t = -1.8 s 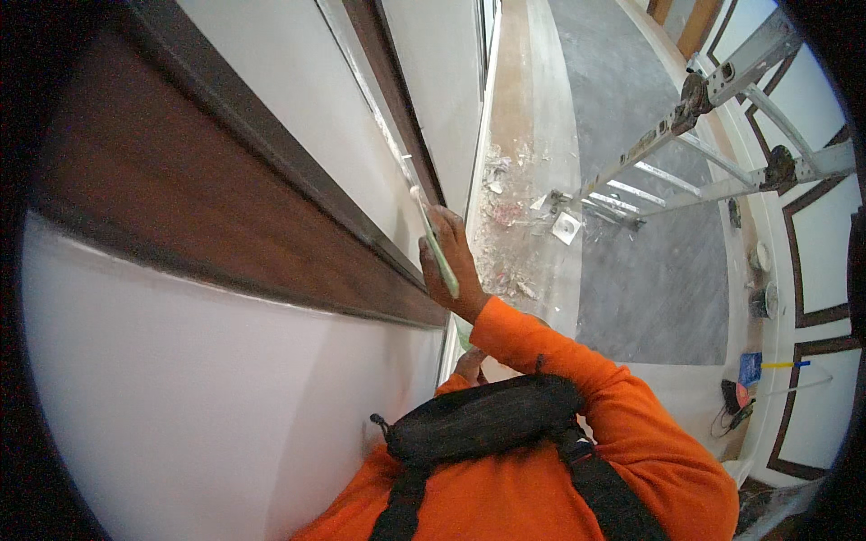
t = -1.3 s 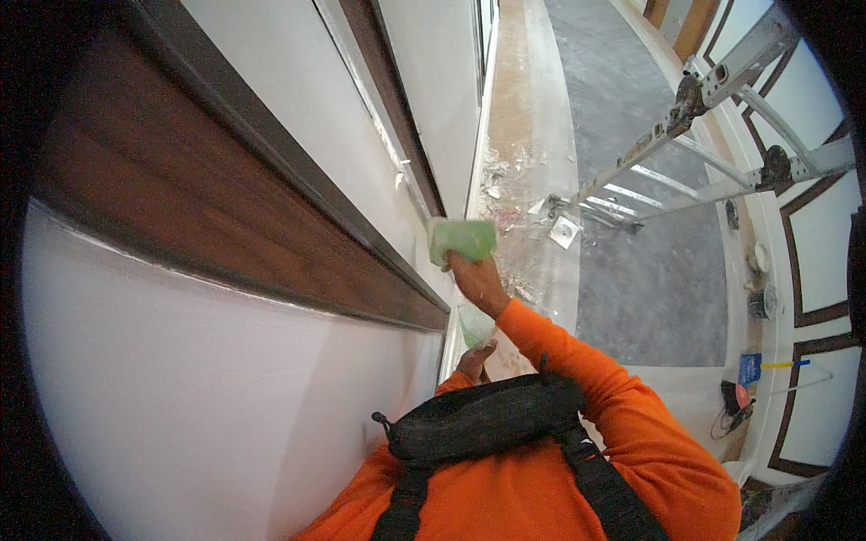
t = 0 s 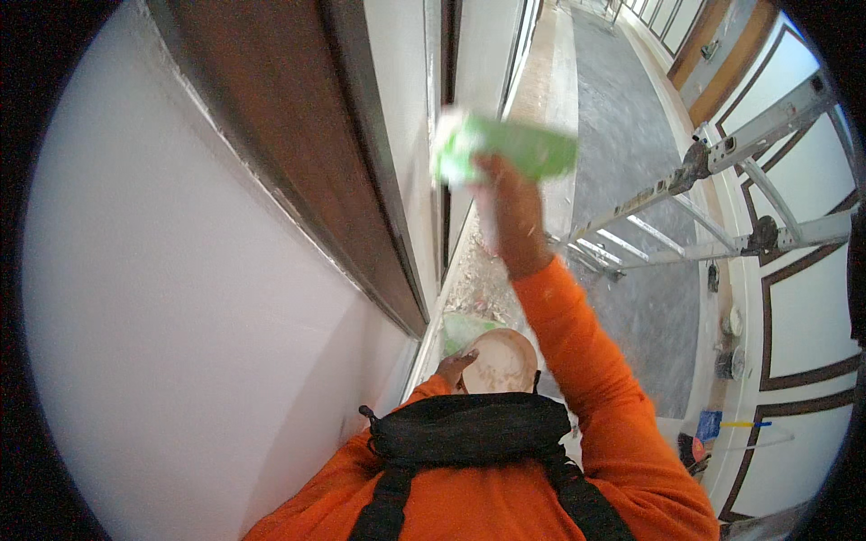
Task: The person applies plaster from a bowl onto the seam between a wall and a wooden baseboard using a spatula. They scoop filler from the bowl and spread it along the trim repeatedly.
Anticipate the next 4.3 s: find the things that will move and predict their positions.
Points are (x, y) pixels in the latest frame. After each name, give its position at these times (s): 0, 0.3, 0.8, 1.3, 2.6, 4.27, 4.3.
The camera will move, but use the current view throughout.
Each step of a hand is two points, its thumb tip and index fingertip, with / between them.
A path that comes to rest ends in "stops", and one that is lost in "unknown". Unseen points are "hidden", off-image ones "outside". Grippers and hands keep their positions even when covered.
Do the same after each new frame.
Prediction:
green plastic spatula: (503, 147) (466, 227) (485, 111) (448, 256) (482, 248) (480, 183) (483, 176)
round bowl of plaster: (499, 364) (488, 372) (500, 364) (469, 393) (475, 382) (489, 373) (489, 373)
plaster-coated green spatula: (465, 331) (455, 339) (465, 330) (441, 355) (448, 344) (458, 341) (457, 341)
left hand: (473, 351)/(476, 359) (467, 352)/(470, 361) (474, 351)/(475, 360) (463, 365)/(464, 374) (460, 366)/(459, 376) (468, 362)/(466, 370) (467, 361)/(465, 369)
right hand: (467, 175)/(467, 159) (447, 233)/(448, 224) (456, 126)/(456, 112) (442, 248)/(451, 222) (461, 248)/(464, 233) (459, 206)/(456, 194) (459, 200)/(455, 189)

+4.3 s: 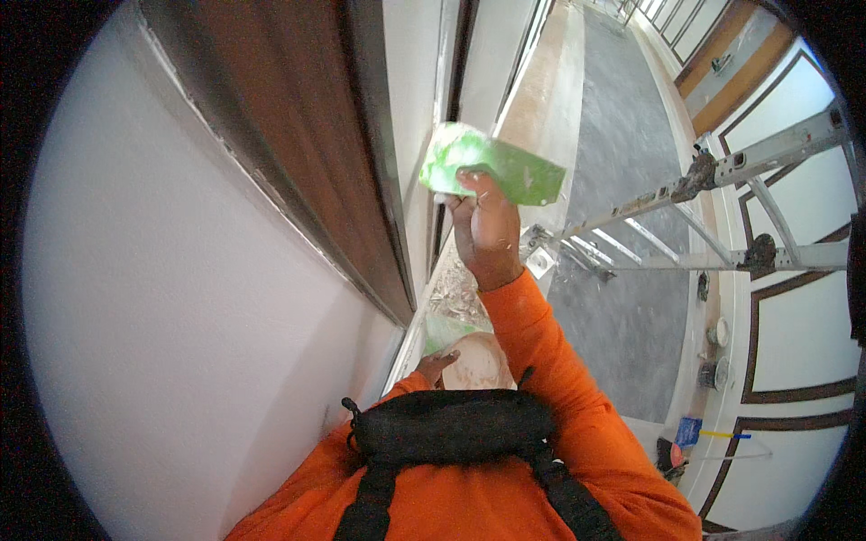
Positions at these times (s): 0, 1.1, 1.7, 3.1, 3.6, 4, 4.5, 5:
green plastic spatula: (491, 166) (473, 183) (523, 204) (428, 271) (465, 215) (459, 241) (485, 218) (468, 203)
round bowl of plaster: (476, 367) (481, 360) (480, 369) (444, 380) (452, 378) (446, 382) (458, 376) (459, 372)
plaster-coated green spatula: (447, 331) (453, 326) (448, 336) (419, 348) (427, 341) (422, 341) (431, 339) (430, 339)
left hand: (456, 353)/(453, 361) (461, 348)/(457, 355) (460, 358)/(455, 362) (435, 367)/(430, 374) (439, 362)/(435, 368) stops
right hand: (464, 190)/(461, 177) (444, 188)/(440, 179) (506, 206)/(503, 195) (427, 268)/(428, 243) (443, 221)/(439, 214) (440, 246)/(439, 239) (456, 228)/(454, 218) (445, 215)/(440, 206)

